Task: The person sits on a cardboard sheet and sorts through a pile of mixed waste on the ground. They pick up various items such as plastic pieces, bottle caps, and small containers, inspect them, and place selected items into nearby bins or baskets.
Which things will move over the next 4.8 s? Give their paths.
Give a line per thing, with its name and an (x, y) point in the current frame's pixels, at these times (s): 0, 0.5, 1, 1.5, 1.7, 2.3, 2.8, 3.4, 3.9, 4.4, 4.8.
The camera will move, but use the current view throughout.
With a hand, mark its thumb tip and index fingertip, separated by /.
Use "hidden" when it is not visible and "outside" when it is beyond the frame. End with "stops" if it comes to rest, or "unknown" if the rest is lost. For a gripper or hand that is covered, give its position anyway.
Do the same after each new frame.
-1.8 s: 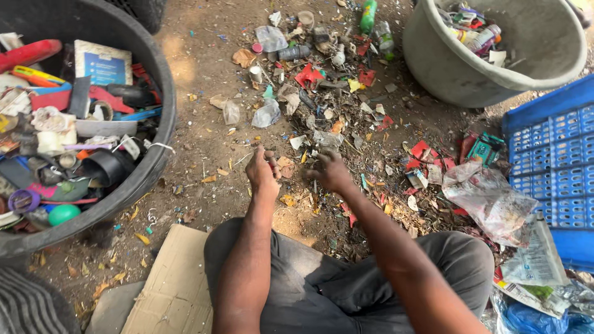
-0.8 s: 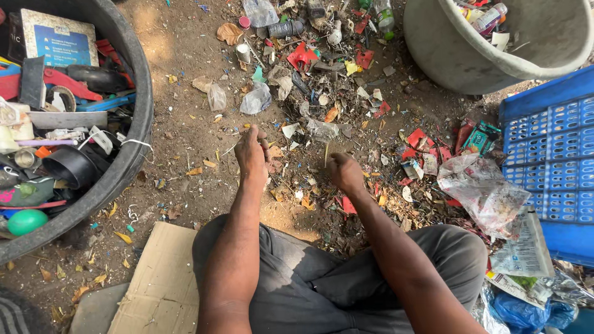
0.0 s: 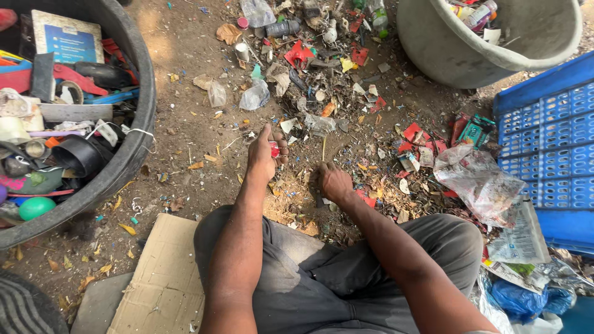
crumpled clear plastic cup: (254, 96) (254, 96) (254, 96) (254, 96) (242, 92) outside (78, 83) hidden hidden hidden hidden
small clear plastic cup: (216, 94) (216, 94) (216, 94) (216, 94) (216, 94) (112, 11) (62, 124) (42, 131) (158, 113) outside hidden
small red plastic cap: (274, 148) (245, 145) (244, 144) (214, 143) (201, 144) (207, 134) hidden hidden hidden (258, 136) (259, 136)
clear plastic film scrap: (319, 125) (319, 125) (325, 147) (320, 165) stops
left hand: (265, 125)/(279, 135) (225, 126)/(244, 129) (227, 125)/(244, 130) (189, 137)/(203, 135) (180, 135)/(193, 133) (186, 124)/(200, 124) (227, 122)/(223, 123) (241, 119)/(241, 125) (228, 127)/(241, 132) (247, 118)/(258, 125) (249, 122)/(261, 129)
right hand: (322, 177)/(325, 177) (322, 152)/(318, 148) (292, 150)/(289, 144) (266, 106)/(267, 99) (232, 102)/(234, 98) (122, 16)/(115, 3) (173, 113)/(164, 103) (78, 111)/(67, 109) (176, 119)/(167, 101) (437, 17)/outside (329, 134)/(329, 131)

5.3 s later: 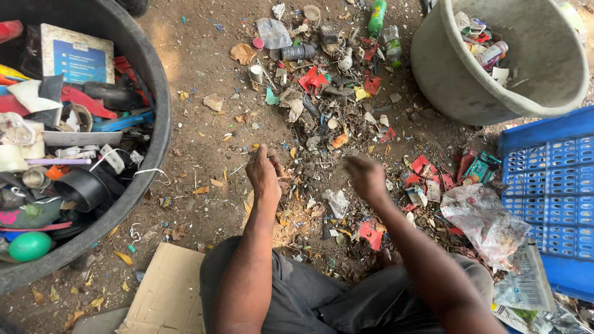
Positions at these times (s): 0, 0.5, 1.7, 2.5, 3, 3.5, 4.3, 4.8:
left hand: (261, 147)/(273, 154) (268, 147)/(279, 155) (273, 147)/(283, 156) stops
right hand: (349, 159)/(345, 155) (362, 127)/(361, 114) (323, 190)/(320, 194) (323, 167)/(318, 166) (363, 150)/(344, 154) (437, 94)/(418, 97) (330, 170)/(331, 161) (349, 175)/(350, 173)

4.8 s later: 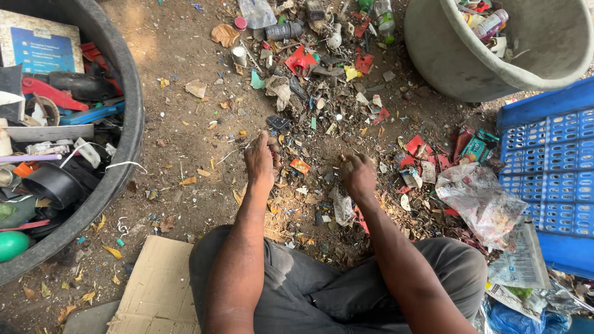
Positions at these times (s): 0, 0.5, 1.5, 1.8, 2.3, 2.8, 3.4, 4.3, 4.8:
small red plastic cap: hidden hidden (264, 151) (265, 153) (270, 154) (274, 155) (283, 160) hidden hidden
clear plastic film scrap: (342, 208) (342, 208) (342, 208) (357, 212) (379, 219) (385, 208) stops
left hand: (262, 133)/(274, 142) (262, 133)/(273, 142) (254, 133)/(267, 140) (253, 131)/(266, 140) (260, 133)/(273, 141) (266, 133)/(276, 143) (274, 133)/(289, 146) (270, 134)/(279, 144) (270, 133)/(279, 143)
right hand: (343, 163)/(344, 162) (344, 166)/(345, 159) (299, 208)/(298, 192) (278, 168)/(280, 151) (371, 199)/(370, 200) (367, 154)/(367, 156) (353, 160)/(348, 157) (384, 170)/(381, 167) (381, 172)/(377, 167)

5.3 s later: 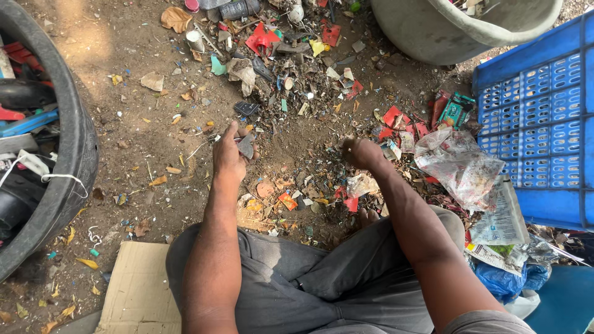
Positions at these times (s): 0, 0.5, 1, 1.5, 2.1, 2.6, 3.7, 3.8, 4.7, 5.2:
flat grey plastic shard: (245, 147) (275, 164) (271, 158) (269, 156) (267, 155) (267, 153) (256, 163) (256, 168) hidden hidden
torn red card: (347, 199) (347, 199) (347, 199) (347, 199) (347, 199) (347, 199) (347, 199) (347, 199) (347, 199) (371, 211)
left hand: (231, 122)/(245, 131) (275, 138)/(280, 152) (268, 135)/(274, 147) (266, 134)/(273, 146) (264, 131)/(270, 143) (261, 130)/(271, 142) (249, 147)/(257, 148) (252, 151)/(254, 146) (256, 178)/(221, 193) (386, 169)/(386, 165)
right hand: (347, 154)/(344, 154) (331, 165)/(338, 167) (342, 162)/(342, 155) (325, 156)/(328, 155) (420, 75)/(414, 77) (395, 113)/(394, 111) (446, 94)/(448, 85) (404, 124)/(402, 114) (324, 176)/(320, 155) (378, 137)/(379, 122)

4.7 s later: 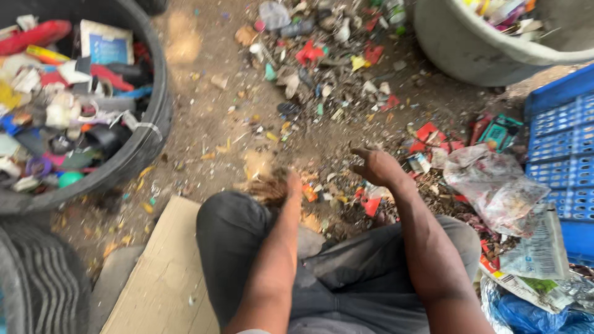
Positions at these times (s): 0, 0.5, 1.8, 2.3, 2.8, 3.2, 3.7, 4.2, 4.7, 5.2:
yellow plastic scrap: (359, 63) (359, 63) (359, 63) (359, 63) (359, 63) (358, 57) (337, 85) (347, 122) (319, 140) (319, 140)
torn red card: (368, 203) (396, 214) (392, 207) stops
left hand: (294, 165)/(264, 173) (417, 176)/(418, 174) (311, 148)/(304, 142) (313, 148)/(306, 141) (317, 149)/(310, 142) (316, 150)/(310, 145) (313, 144)/(308, 142) (307, 135)/(303, 134) (318, 151)/(309, 139) (320, 164)/(307, 146)
right hand: (352, 169)/(352, 151) (406, 137)/(410, 125) (378, 165)/(385, 164) (380, 160)/(376, 156) (473, 77)/(476, 71) (343, 58)/(360, 55) (320, 101)/(330, 91) (345, 130)/(355, 126) (353, 103)/(355, 102) (333, 32)/(350, 12)

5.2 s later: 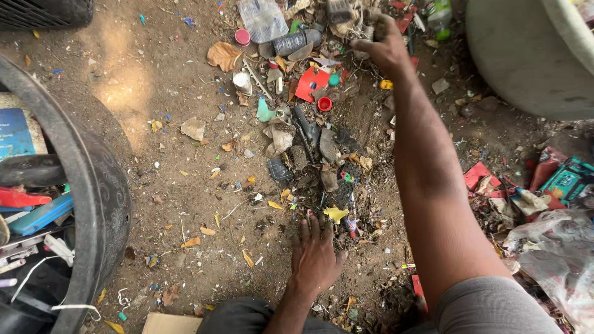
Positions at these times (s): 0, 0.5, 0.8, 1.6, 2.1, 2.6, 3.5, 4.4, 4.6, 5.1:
red bottle cap: (325, 104) (321, 160) (323, 165) stops
dark plastic pipe fitting: hidden (316, 126) (328, 151) (361, 224) (369, 247) (364, 257) outside hidden hidden hidden
left hand: (344, 252)/(323, 220) (348, 256)/(327, 222) (346, 247)/(327, 223) (353, 228)/(344, 212) (345, 235)/(343, 219) (342, 249)/(341, 242) (261, 249)/(262, 238) (290, 242)/(288, 235) (300, 244)/(297, 238) (319, 240)/(311, 225)
right hand: (351, 51)/(375, 21) (323, 215)/(316, 187) (350, 135)/(354, 118) (374, 226)/(374, 214) (384, 245)/(380, 236) (377, 265)/(372, 249) outside/(109, 330) (352, 234)/(343, 220) (320, 238)/(314, 222) (361, 205)/(364, 190)

